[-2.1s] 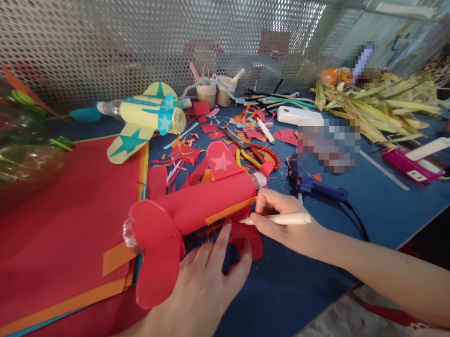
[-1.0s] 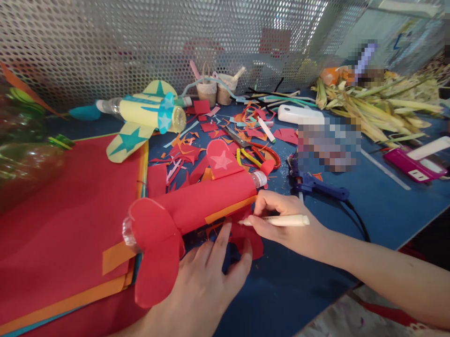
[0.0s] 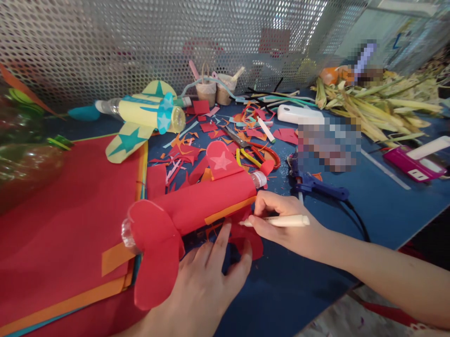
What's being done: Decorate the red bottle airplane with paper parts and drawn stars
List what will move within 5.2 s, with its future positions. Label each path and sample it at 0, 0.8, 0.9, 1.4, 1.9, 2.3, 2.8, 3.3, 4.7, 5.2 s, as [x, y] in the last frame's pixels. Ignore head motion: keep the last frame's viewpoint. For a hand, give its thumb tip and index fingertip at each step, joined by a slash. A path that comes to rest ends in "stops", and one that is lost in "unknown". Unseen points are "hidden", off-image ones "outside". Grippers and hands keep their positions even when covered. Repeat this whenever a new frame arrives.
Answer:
right hand: [250, 220]/[266, 224] [252, 216]/[267, 221] [252, 216]/[267, 221] [252, 217]/[267, 222] [254, 218]/[270, 222] [256, 218]/[272, 223] [257, 215]/[272, 221] [256, 213]/[270, 219] stops

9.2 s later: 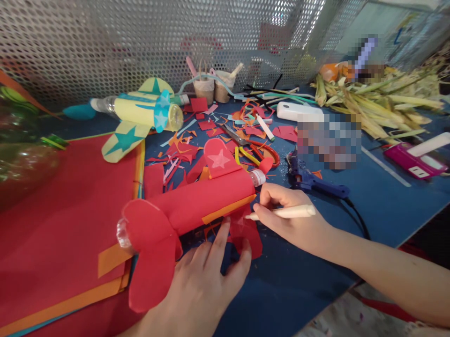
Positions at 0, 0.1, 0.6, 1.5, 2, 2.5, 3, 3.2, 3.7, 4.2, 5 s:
white marker pen: [283, 213] [282, 213] [283, 212] [279, 221] [280, 222] [280, 223] [280, 223] [281, 221] [281, 221] [280, 220] [285, 216]
right hand: [256, 209]/[271, 216] [255, 209]/[270, 217] [257, 208]/[273, 216] [250, 218]/[267, 224] [250, 219]/[268, 224] [250, 221]/[268, 227] [252, 221]/[269, 227] [252, 218]/[270, 225] [252, 217]/[270, 225] [252, 216]/[270, 224] [257, 209]/[277, 219]

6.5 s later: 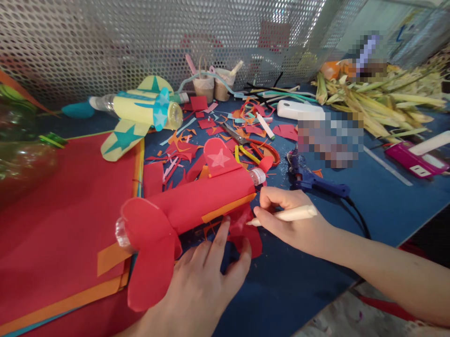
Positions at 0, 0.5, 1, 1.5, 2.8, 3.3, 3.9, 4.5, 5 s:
red bottle airplane: [193, 206] [194, 206] [196, 207] [197, 207] [194, 212] [191, 199] [185, 187] [185, 186] [192, 178]
white marker pen: [284, 216] [285, 216] [285, 217] [294, 223] [303, 221] [316, 203] [267, 179] [262, 168] [334, 140]
left hand: [212, 264]/[247, 247] [212, 260]/[245, 245] [213, 262]/[245, 246] [209, 269]/[249, 239] [228, 282]/[243, 258] [168, 231]/[200, 202] [71, 155]/[88, 144] [146, 221]/[137, 173] [153, 195]/[147, 173]
right hand: [257, 210]/[277, 219] [259, 209]/[277, 219] [259, 209]/[280, 219] [263, 208]/[285, 222] [273, 201]/[274, 217] [305, 189]/[279, 190] [240, 172]/[233, 170] [234, 163]/[230, 164] [298, 140]/[299, 144]

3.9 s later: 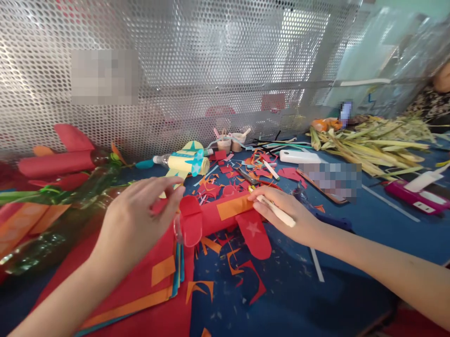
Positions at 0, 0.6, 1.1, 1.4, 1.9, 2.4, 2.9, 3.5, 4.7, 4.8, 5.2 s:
red bottle airplane: [221, 213] [219, 214] [221, 210] [222, 210] [224, 210] [228, 212] [229, 221] stops
white marker pen: [274, 209] [270, 201] [312, 183] [335, 220] [331, 208] [287, 198] [250, 243] [247, 251] [243, 252] [243, 252] [239, 254]
left hand: [182, 194]/[182, 188] [190, 241]/[185, 205] [196, 221]/[191, 205] [195, 225]/[184, 207] [201, 225]/[189, 209] [205, 236]/[201, 215] [206, 251]/[204, 213] [207, 255]/[206, 215] [198, 247]/[201, 213] stops
right hand: [256, 204]/[251, 203] [251, 198]/[249, 199] [290, 183]/[293, 186] [319, 222]/[322, 218] [316, 213]/[321, 209] [274, 206]/[277, 204] [222, 243]/[222, 245] [223, 250]/[227, 249] [219, 251]/[227, 251] [218, 251]/[228, 252] [215, 255]/[225, 255]

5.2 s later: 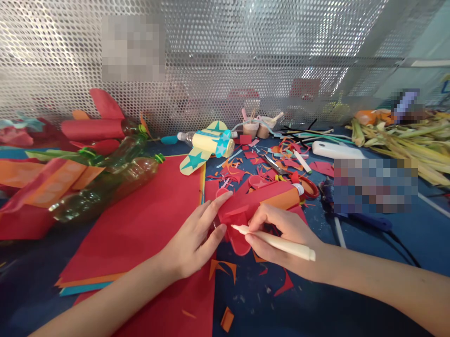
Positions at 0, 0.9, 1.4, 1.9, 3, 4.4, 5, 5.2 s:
white marker pen: [275, 242] [273, 244] [281, 240] [284, 244] [275, 241] [281, 246] [272, 244] [279, 239]
right hand: [246, 238]/[257, 240] [245, 240]/[255, 242] [254, 228]/[262, 236] [257, 229]/[266, 239] [249, 231]/[257, 237] [253, 233]/[263, 241] [243, 238]/[249, 238] [248, 233]/[260, 235]

